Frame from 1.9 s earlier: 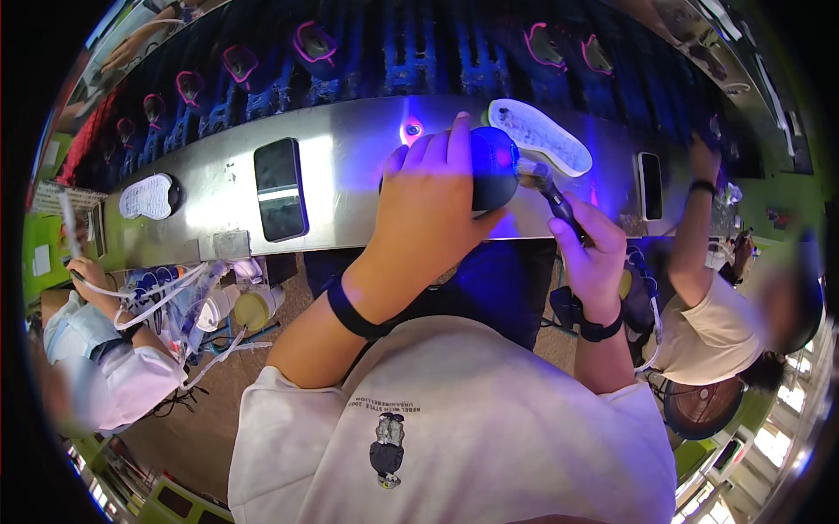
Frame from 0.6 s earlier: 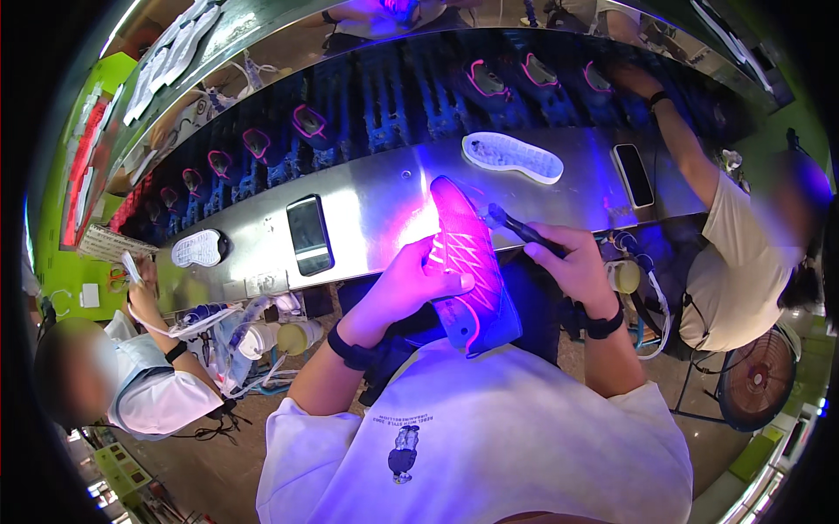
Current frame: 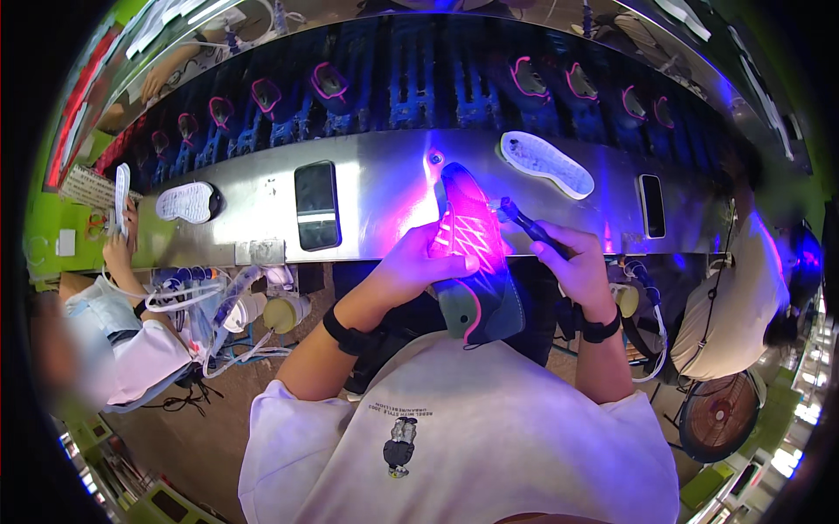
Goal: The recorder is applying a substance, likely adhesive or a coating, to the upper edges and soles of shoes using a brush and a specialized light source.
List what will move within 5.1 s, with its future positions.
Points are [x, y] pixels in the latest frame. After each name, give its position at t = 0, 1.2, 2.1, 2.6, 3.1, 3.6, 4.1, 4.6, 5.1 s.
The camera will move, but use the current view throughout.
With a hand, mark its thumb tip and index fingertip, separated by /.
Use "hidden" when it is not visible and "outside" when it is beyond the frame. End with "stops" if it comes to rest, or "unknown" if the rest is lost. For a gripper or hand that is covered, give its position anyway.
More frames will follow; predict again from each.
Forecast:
black-handled brush: [531, 228] [578, 289] [566, 225] [567, 247] [562, 227] [584, 266] [576, 278] [583, 257] [594, 238]
dark shoe with pink trim: [473, 254] [484, 247] [472, 237] [485, 253] [516, 258] [472, 236] [491, 249] [515, 220] [359, 87]
left hand: [475, 265]/[473, 228] [484, 241]/[476, 219] [426, 223]/[460, 233] [459, 241]/[519, 268] [504, 246]/[518, 221] [447, 241]/[485, 210] [465, 252]/[513, 260] [479, 217]/[530, 195] [372, 63]/[350, 60]
right hand: [534, 248]/[529, 224] [580, 306]/[582, 282] [572, 246]/[569, 212] [565, 264]/[565, 234] [564, 249]/[570, 228] [578, 285]/[583, 255] [584, 304]/[590, 268] [581, 283]/[582, 254] [587, 259]/[586, 241]

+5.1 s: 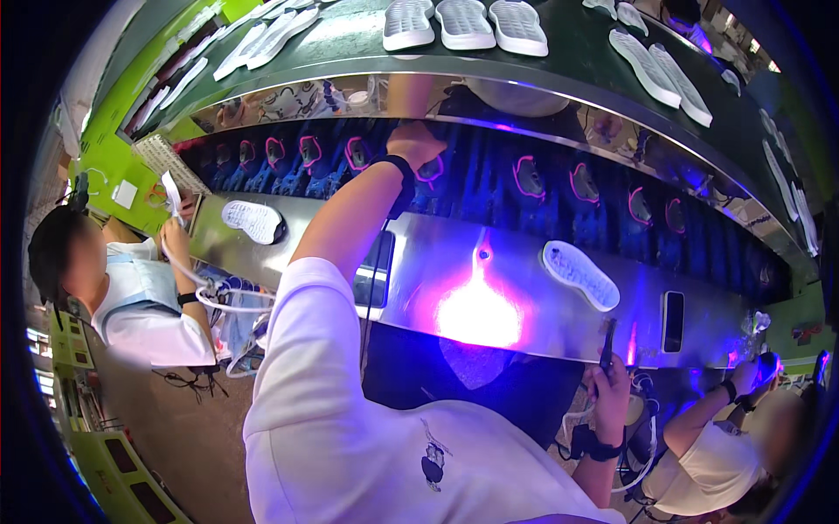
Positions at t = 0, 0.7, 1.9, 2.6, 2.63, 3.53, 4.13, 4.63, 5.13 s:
black-handled brush: [607, 348] [592, 330] [590, 344] [524, 334] [525, 334] [520, 394] [538, 389] [549, 401] [581, 390]
dark shoe with pink trim: [427, 168] [384, 183] stops
dark shoe with pink trim: [528, 179] [522, 184] hidden [439, 194] stops
dark shoe with pink trim: [583, 186] [583, 186] [543, 209] [462, 357] [462, 358] [463, 361] [490, 363] [511, 363] [529, 339]
left hand: [442, 148]/[424, 140] [526, 162]/[509, 156] [515, 186]/[515, 183] [473, 393]/[473, 356] [472, 395]/[472, 359] [467, 393]/[480, 361] [494, 389]/[504, 349] [525, 377]/[527, 331] [545, 361]/[542, 306]
right hand: [596, 367]/[599, 351] [582, 350]/[586, 333] [580, 361]/[588, 344] [525, 353]/[529, 330] [525, 350]/[529, 328] [518, 405]/[520, 381] [533, 404]/[536, 378] [543, 420]/[545, 396] [572, 406]/[585, 380]

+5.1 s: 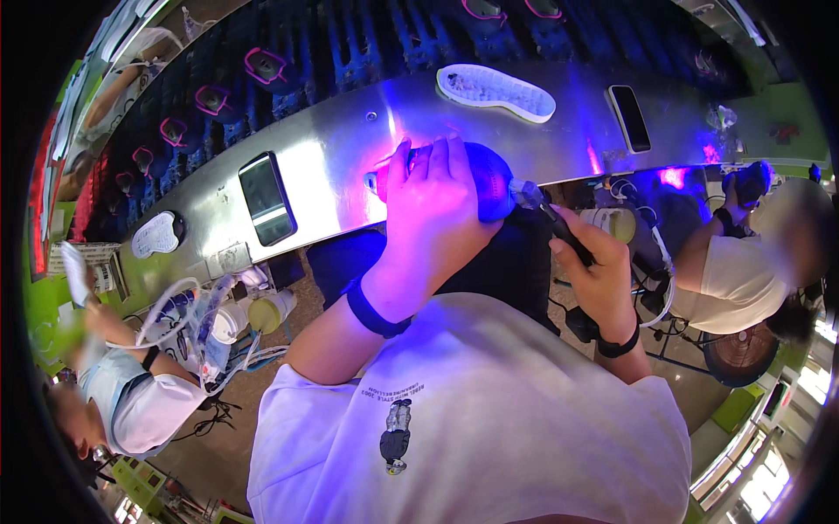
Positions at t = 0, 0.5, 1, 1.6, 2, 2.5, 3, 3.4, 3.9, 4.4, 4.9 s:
black-handled brush: [554, 221] [530, 161] [504, 151] [513, 183] [514, 223] [533, 221] [551, 212] [528, 179] [501, 182] [506, 136] [519, 189]
dark shoe with pink trim: [452, 181] [403, 134] [420, 198] [453, 227] [431, 207] [428, 202] [435, 224] [413, 217] [395, 211] [459, 206] [361, 128]
left hand: [494, 201]/[455, 136] [432, 188]/[409, 107] [442, 249]/[418, 160] [458, 242]/[444, 189] [428, 207]/[424, 175] [410, 189]/[413, 171] [396, 192]/[423, 193] [383, 197]/[425, 201] [393, 204]/[469, 246] [446, 220]/[446, 147] [349, 111]/[328, 92]
right hand: [553, 245]/[554, 208] [523, 187]/[522, 150] [514, 179]/[504, 138] [521, 209]/[511, 171] [519, 240]/[505, 208] [542, 241]/[529, 214] [558, 228]/[550, 195] [540, 198]/[523, 160] [500, 200]/[487, 165] [510, 167]/[511, 131] [522, 210]/[518, 184]

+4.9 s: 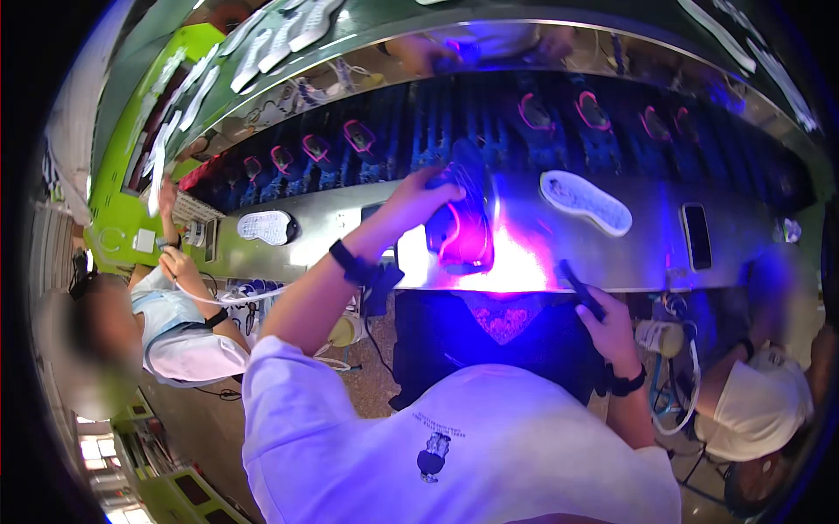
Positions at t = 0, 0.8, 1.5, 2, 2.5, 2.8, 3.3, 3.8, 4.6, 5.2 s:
black-handled brush: [581, 290] [608, 238] [602, 239] [594, 238] [604, 237] [579, 258] [532, 269] [534, 294] [553, 320] [577, 333]
dark shoe with pink trim: [464, 212] [366, 144] stops
dark shoe with pink trim: [535, 114] [531, 120] [474, 122] [420, 135] stops
dark shoe with pink trim: [593, 113] [593, 113] [593, 113] [571, 117] [523, 174] [478, 263] [467, 303] [469, 302] [487, 296] [517, 288]
left hand: [457, 194]/[442, 171] [527, 91]/[517, 80] [457, 106]/[439, 104] [566, 99]/[546, 93] [490, 156]/[487, 152] [492, 282]/[477, 235] [492, 344]/[483, 302] [483, 342]/[487, 308] [507, 332]/[507, 286] [543, 306]/[533, 254]
right hand: [579, 308]/[581, 285] [599, 260]/[602, 244] [595, 257]/[599, 241] [588, 258]/[592, 243] [595, 256]/[597, 241] [574, 275]/[580, 250] [534, 284]/[536, 261] [534, 309]/[533, 287] [552, 338]/[549, 312] [570, 355]/[570, 324]

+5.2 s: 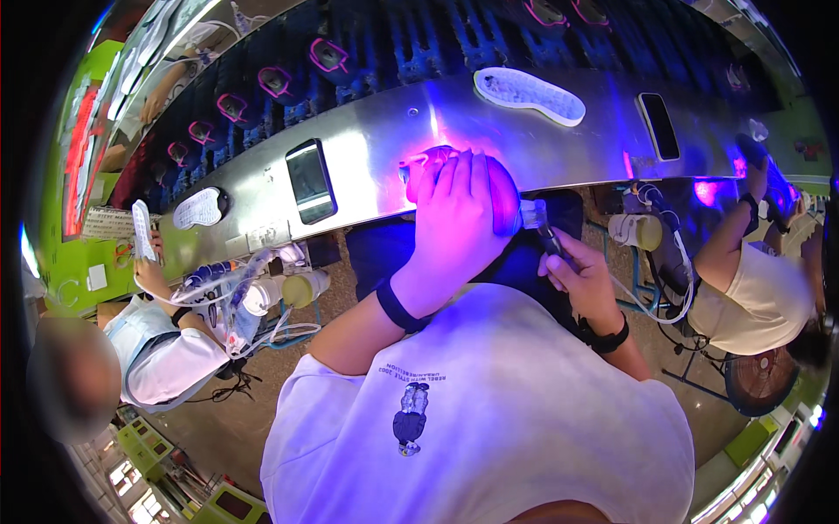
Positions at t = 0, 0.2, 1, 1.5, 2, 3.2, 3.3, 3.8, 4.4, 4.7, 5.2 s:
black-handled brush: [548, 236] [562, 225] [536, 158] [538, 145] [536, 189] [563, 206] [560, 202] [519, 168] [548, 179] [537, 186] [569, 200]
dark shoe with pink trim: [465, 191] [471, 178] [454, 140] [479, 186] [478, 200] [460, 197] [458, 198] [445, 190] [470, 208] [454, 147] [448, 180]
left hand: [503, 210]/[479, 152] [513, 197]/[484, 135] [451, 183]/[433, 115] [490, 231]/[476, 166] [467, 198]/[471, 176] [423, 170]/[451, 175] [422, 170]/[451, 174] [411, 185]/[465, 195] [440, 169]/[484, 175] [462, 187]/[448, 124] [425, 189]/[447, 170]
right hand: [545, 261]/[539, 227] [557, 245]/[557, 211] [538, 175]/[533, 150] [547, 167]/[535, 133] [537, 211]/[528, 181] [568, 228]/[558, 192] [567, 224]/[556, 188] [533, 190]/[512, 152] [545, 199]/[543, 167] [540, 206]/[537, 172] [578, 227]/[572, 183]

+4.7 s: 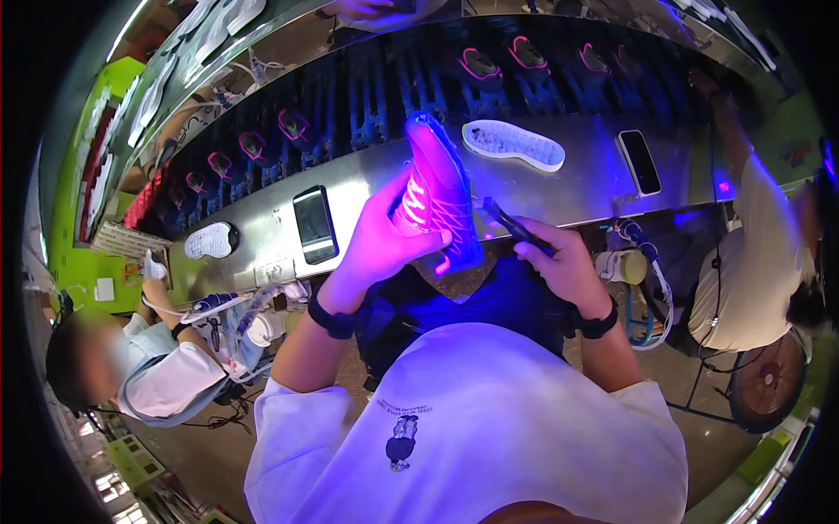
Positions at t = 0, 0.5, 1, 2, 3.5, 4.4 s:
black-handled brush: [516, 229] [540, 240] [520, 253] [541, 175] [540, 174] [468, 217]
dark shoe with pink trim: [439, 196] [432, 226] [423, 230] hidden [304, 120] [304, 120]
dark shoe with pink trim: [527, 55] [527, 55] [527, 55] [527, 55] [470, 74] [402, 265]
left hand: [445, 233]/[434, 176] [414, 234]/[430, 218] [403, 238]/[428, 230] [402, 56]/[394, 44] [434, 79]/[443, 78] [442, 302]/[420, 262]
right hand: [519, 248]/[517, 217] [549, 264]/[542, 224] [534, 273]/[522, 238] [538, 199]/[539, 182] [536, 197]/[539, 181] [475, 231]/[470, 208]

